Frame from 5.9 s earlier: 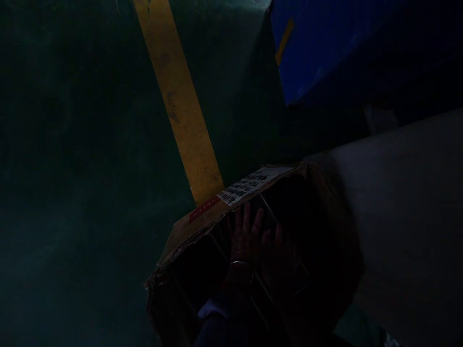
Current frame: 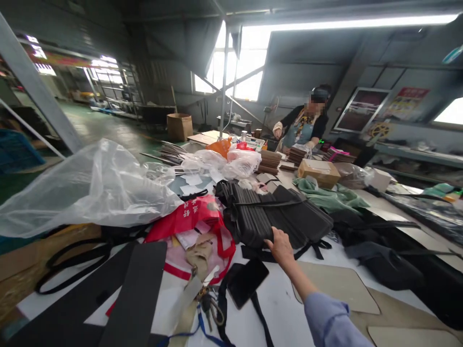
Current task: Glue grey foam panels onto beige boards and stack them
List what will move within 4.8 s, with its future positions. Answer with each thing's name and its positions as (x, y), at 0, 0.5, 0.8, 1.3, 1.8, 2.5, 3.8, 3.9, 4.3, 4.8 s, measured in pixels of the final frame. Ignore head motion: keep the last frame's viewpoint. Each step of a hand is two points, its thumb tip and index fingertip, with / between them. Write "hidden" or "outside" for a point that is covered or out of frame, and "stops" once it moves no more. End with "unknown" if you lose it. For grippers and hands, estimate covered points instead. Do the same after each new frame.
stack of grey foam panels: (262, 229) (276, 234) (302, 299) (285, 328) outside outside stops
right hand: (267, 239)/(271, 229) (284, 235)/(288, 228) (325, 345)/(324, 317) outside outside unknown

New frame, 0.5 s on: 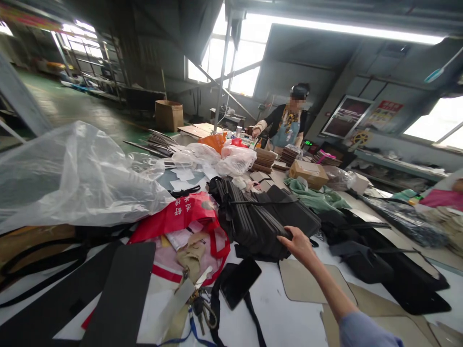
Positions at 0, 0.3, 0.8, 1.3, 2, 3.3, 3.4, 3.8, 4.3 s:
stack of grey foam panels: (271, 234) (298, 301) (279, 327) outside outside stops
right hand: (280, 236)/(284, 229) (322, 346)/(321, 319) outside outside unknown

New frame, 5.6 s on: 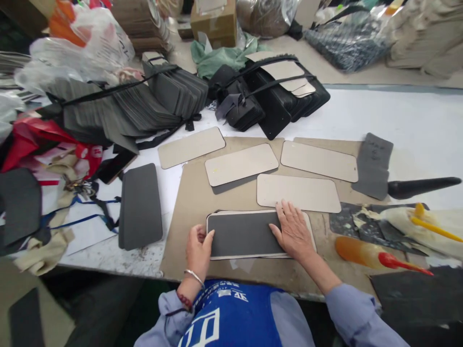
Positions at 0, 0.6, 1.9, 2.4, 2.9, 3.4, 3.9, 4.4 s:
grey foam panel: (246, 234) (257, 231) (253, 235) (259, 234) (241, 237) (183, 250) (84, 241) (73, 250)
beige board: (247, 234) (258, 233) (252, 235) (258, 234) (242, 235) (192, 248) (100, 239) (86, 249)
left hand: (213, 228)/(206, 227) (249, 233)/(243, 210) (213, 235)/(210, 240) (208, 235)/(213, 238) (198, 234)/(199, 229) (129, 240)/(138, 240) (23, 250)/(44, 245) (10, 243)/(29, 242)
right hand: (271, 224)/(277, 205) (272, 223)/(277, 203) (298, 227)/(303, 228) (298, 226)/(305, 228) (295, 248)/(305, 255) (215, 248)/(228, 243) (118, 228)/(136, 225) (141, 207)/(159, 198)

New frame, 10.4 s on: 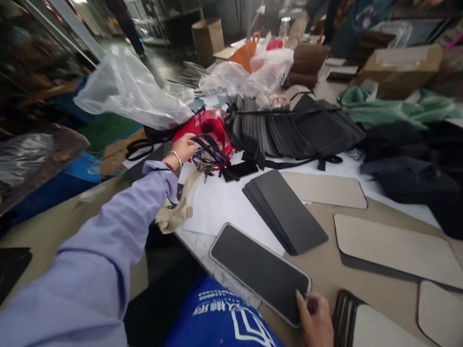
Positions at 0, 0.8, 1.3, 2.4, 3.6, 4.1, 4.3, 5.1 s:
grey foam panel: hidden (256, 272) (257, 273) (250, 265) (257, 273) (260, 276) stops
beige board: hidden (256, 273) (257, 274) (249, 266) (257, 274) (260, 277) stops
beige board: (396, 249) (396, 249) (396, 249) (396, 249) (396, 249) (416, 258) (418, 260) (440, 286)
black fabric strap: (231, 172) (237, 206) (236, 207) hidden (188, 191) stops
left hand: (198, 146)/(198, 142) (246, 265)/(248, 243) (241, 244)/(246, 244) unknown

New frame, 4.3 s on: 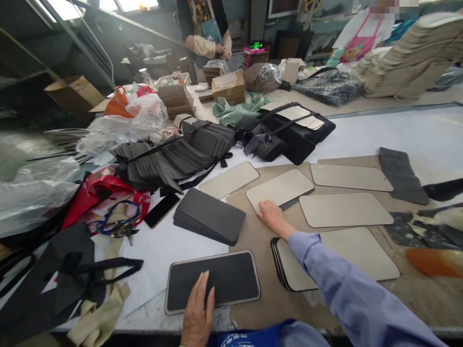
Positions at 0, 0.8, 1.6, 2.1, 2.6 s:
beige board: (279, 190) (282, 200) (280, 202) (343, 267) (331, 260)
left hand: (210, 293)/(208, 273) (262, 214)/(261, 216) (251, 218)/(248, 216) (282, 271)/(283, 280) (233, 270)/(237, 277)
right hand: (258, 214)/(261, 209) (292, 205)/(290, 207) (319, 197)/(320, 196) (404, 277)/(409, 279) (230, 242)/(227, 227)

